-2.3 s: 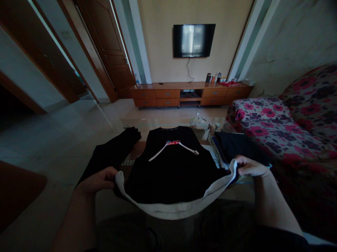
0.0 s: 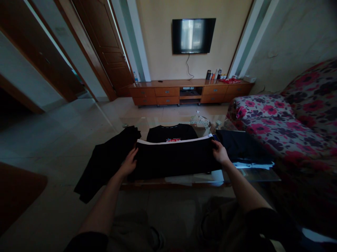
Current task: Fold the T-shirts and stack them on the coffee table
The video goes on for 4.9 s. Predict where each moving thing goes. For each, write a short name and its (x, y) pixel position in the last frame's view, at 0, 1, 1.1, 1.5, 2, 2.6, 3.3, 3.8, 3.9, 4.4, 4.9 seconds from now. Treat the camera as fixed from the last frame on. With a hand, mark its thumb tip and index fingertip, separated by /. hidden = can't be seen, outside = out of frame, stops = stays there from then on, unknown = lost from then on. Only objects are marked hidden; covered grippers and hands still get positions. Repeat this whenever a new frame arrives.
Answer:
left hand: (137, 161)/(139, 150) (167, 168)/(167, 157) (167, 169)/(165, 156) (158, 165)/(155, 155) (170, 176)/(170, 164) (150, 169)/(145, 158) (151, 176)/(143, 163) (162, 160)/(158, 152) (169, 156)/(166, 149) (169, 150)/(165, 143) (156, 140)/(153, 137)
right hand: (213, 150)/(211, 141) (175, 163)/(175, 152) (174, 163)/(175, 153) (195, 157)/(199, 148) (176, 178)/(176, 165) (198, 167)/(202, 157) (209, 173)/(215, 162) (190, 161)/(194, 151) (183, 158)/(186, 149) (180, 149)/(183, 142) (196, 134)/(199, 131)

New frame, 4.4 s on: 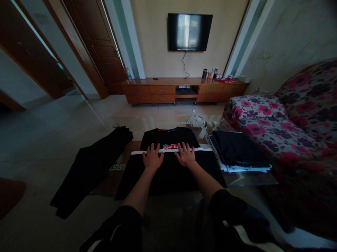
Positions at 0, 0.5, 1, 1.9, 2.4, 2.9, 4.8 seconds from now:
black T-shirt with white hem and red print: (170, 160) (171, 160) (171, 159) (170, 159) (170, 161) (171, 173) (171, 174)
left hand: (163, 153)/(159, 145) (149, 142)/(146, 139) (149, 139)/(148, 136) (149, 133)/(148, 130) (146, 135)/(147, 130) (136, 163)/(139, 160) (142, 177)/(135, 184)
right hand: (175, 152)/(179, 144) (192, 135)/(195, 131) (189, 136)/(189, 131) unknown

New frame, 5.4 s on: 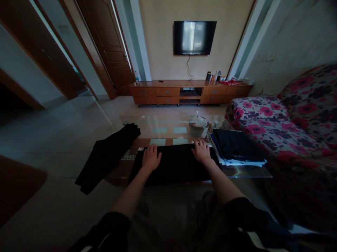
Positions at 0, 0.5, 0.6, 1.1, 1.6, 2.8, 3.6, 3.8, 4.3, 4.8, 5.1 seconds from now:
left hand: (159, 154)/(156, 147) (162, 153)/(159, 146) (164, 153)/(161, 146) (186, 173)/(188, 159) (194, 172)/(197, 168) (191, 178)/(195, 174) (173, 159)/(171, 147) (173, 164)/(172, 151) (155, 176)/(158, 175) (164, 163)/(161, 166) (168, 162)/(169, 152)
right hand: (193, 150)/(195, 142) (183, 152)/(187, 144) (182, 152)/(186, 144) (200, 149)/(207, 151) (203, 145)/(204, 155) (200, 145)/(203, 142) (189, 151)/(195, 143) stops

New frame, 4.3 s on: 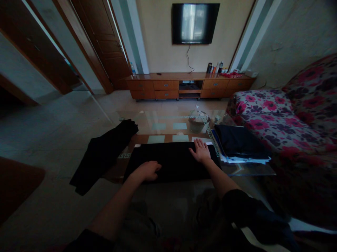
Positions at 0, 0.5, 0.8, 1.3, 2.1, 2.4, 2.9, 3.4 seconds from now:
left hand: (154, 175)/(157, 174) (163, 162)/(160, 165) (168, 160)/(168, 150) (169, 150)/(170, 142) (146, 151)/(141, 144) (146, 151)/(139, 144) (146, 151)/(136, 147) unknown
right hand: (190, 149)/(195, 140) (190, 148)/(195, 140) (191, 148)/(196, 140) (169, 149)/(169, 141) (198, 146)/(203, 140) (199, 146)/(203, 140) (200, 147)/(205, 142) (192, 153)/(196, 144)

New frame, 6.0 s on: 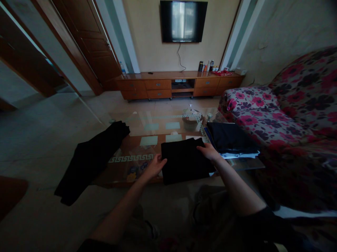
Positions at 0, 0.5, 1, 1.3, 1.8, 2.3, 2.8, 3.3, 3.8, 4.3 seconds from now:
black T-shirt with white hem and red print: (184, 161) (177, 160) (176, 159) (176, 160) (175, 160) (172, 160) (171, 160) (170, 159) (177, 160) (172, 154)
left hand: (167, 158)/(164, 155) (157, 160)/(157, 150) (163, 160)/(158, 152) (166, 161)/(166, 150) (168, 158)/(167, 150) (166, 153)/(164, 142) (160, 150)/(154, 142) (157, 157)/(152, 158) (165, 159)/(162, 153) (156, 158)/(157, 146)
right hand: (196, 148)/(196, 148) (194, 154)/(195, 149) (188, 154)/(192, 145) (187, 148)/(190, 144) (184, 145)/(186, 140) (173, 151)/(176, 141) (177, 149)/(181, 141) (178, 155)/(187, 145) (186, 157)/(192, 152) (184, 149)/(183, 150)

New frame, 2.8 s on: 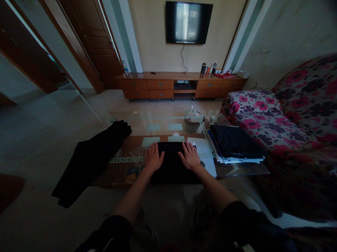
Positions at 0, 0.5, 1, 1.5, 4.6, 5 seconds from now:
black T-shirt with white hem and red print: (174, 162) (173, 162) (181, 164) (176, 157) (237, 141) (238, 140)
left hand: (163, 152)/(156, 144) (159, 159)/(154, 160) (169, 163)/(165, 156) (160, 161)/(161, 148) (153, 152)/(159, 151) (130, 150)/(127, 148)
right hand: (181, 152)/(185, 143) (181, 157)/(191, 148) (189, 161)/(195, 155) (188, 152)/(187, 153) (247, 140)/(251, 133) (237, 144)/(254, 146)

